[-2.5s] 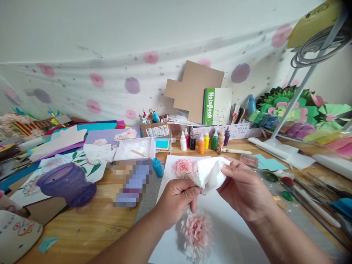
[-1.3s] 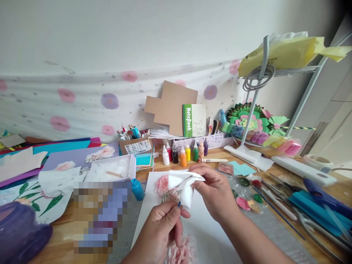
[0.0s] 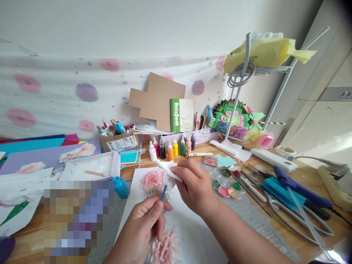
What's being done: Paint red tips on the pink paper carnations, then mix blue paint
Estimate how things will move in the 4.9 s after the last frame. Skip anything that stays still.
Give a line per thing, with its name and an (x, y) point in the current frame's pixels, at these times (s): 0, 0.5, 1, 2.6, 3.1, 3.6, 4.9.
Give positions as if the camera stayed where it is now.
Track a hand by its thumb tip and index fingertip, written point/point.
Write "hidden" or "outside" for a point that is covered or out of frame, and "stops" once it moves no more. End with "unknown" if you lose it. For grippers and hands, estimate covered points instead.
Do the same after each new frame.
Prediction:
white tissue: (168, 173) (176, 184) hidden (231, 144) stops
thin blue paintbrush: (163, 194) (161, 191) (163, 190) hidden (206, 222) (207, 152) (173, 189)
blue paint bottle: (121, 188) (121, 188) (121, 188) (121, 188) (121, 188) (120, 189) (132, 202)
left hand: (165, 197)/(169, 212) (162, 195)/(159, 213) (161, 197)/(165, 213) unknown
right hand: (177, 174)/(168, 176) (174, 170)/(175, 180) unknown

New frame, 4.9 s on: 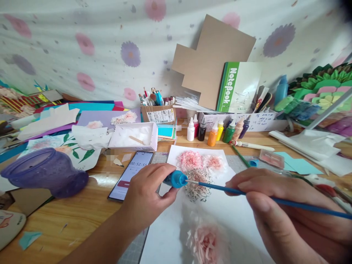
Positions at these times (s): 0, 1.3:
thin blue paintbrush: (269, 199) (270, 186)
right hand: (248, 198)/(238, 192) (238, 180)/(235, 183)

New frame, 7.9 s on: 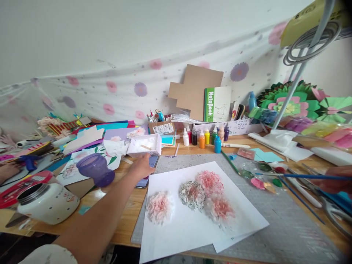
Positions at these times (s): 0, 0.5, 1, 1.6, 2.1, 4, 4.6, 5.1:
thin blue paintbrush: hidden hidden outside outside outside outside outside (349, 153)
clear plastic paint palette: (261, 176) (261, 176) (261, 176) (261, 176) (258, 174) (189, 155) hidden hidden
left hand: (153, 165)/(150, 159) (154, 179)/(154, 171) (161, 162)/(158, 164) (186, 147)/(185, 150) (260, 160)/(257, 155) (184, 153)/(176, 157) unknown

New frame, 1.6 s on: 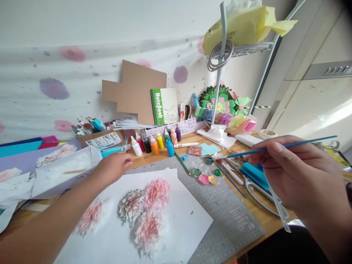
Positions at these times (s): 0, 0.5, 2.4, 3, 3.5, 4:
thin blue paintbrush: (272, 148) (297, 140) (253, 151) (249, 152) (247, 148) (159, 142)
blue paint bottle: (171, 149) (171, 149) (171, 149) (171, 149) (168, 145) (114, 179)
clear plastic paint palette: (205, 172) (205, 172) (138, 171) hidden hidden (146, 172)
left hand: (132, 163)/(132, 166) (205, 157)/(203, 152) (128, 173)/(114, 183) unknown
right hand: (268, 144)/(265, 144) (299, 132)/(292, 138) (253, 149)/(254, 149) (248, 151)/(250, 151) (244, 144)/(243, 146) (149, 142)/(147, 144)

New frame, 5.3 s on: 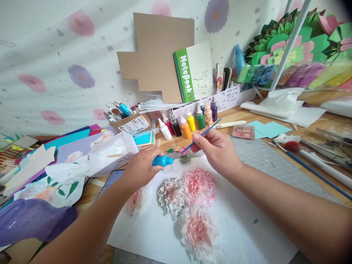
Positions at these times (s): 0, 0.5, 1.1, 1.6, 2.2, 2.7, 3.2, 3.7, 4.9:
thin blue paintbrush: (199, 137) (198, 138) (197, 140) (197, 140) (196, 142) (196, 144) (195, 144) (191, 146) (183, 156)
right hand: (192, 135)/(196, 143) (189, 137)/(193, 144) (188, 139)/(191, 147) (190, 140)/(192, 147) (191, 141)/(193, 147) (186, 144)/(192, 149) (187, 144)/(192, 150) (182, 147)/(188, 154) (173, 158)/(183, 165)

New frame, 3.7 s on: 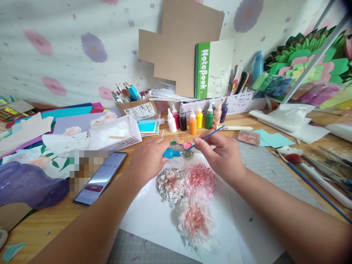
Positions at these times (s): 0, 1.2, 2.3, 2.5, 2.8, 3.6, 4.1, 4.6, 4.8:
thin blue paintbrush: (202, 139) (194, 147) (200, 139) (199, 141) (202, 134) (251, 103) (185, 134) (175, 147) (173, 146)
blue paint bottle: (171, 153) (171, 153) (161, 142) (159, 138) (161, 126) (210, 128) stops
blue-stained nozzle cap: (235, 143) (235, 143) (235, 143) (235, 143) (235, 143) (235, 143) (235, 143) (230, 134) (228, 130)
left hand: (165, 156)/(167, 153) (167, 156)/(167, 152) (166, 148)/(162, 142) (166, 143)/(160, 137) (167, 128)/(163, 125) (212, 123)/(207, 122) (199, 124)/(199, 118) (174, 132)/(179, 144) (184, 137)/(186, 154)
right hand: (194, 139)/(198, 147) (185, 147)/(192, 156) (194, 134)/(198, 142) (193, 133)/(198, 142) (208, 118)/(212, 130) (280, 89)/(272, 102) (197, 130)/(200, 135) (214, 149)/(212, 144) (231, 149)/(227, 146)

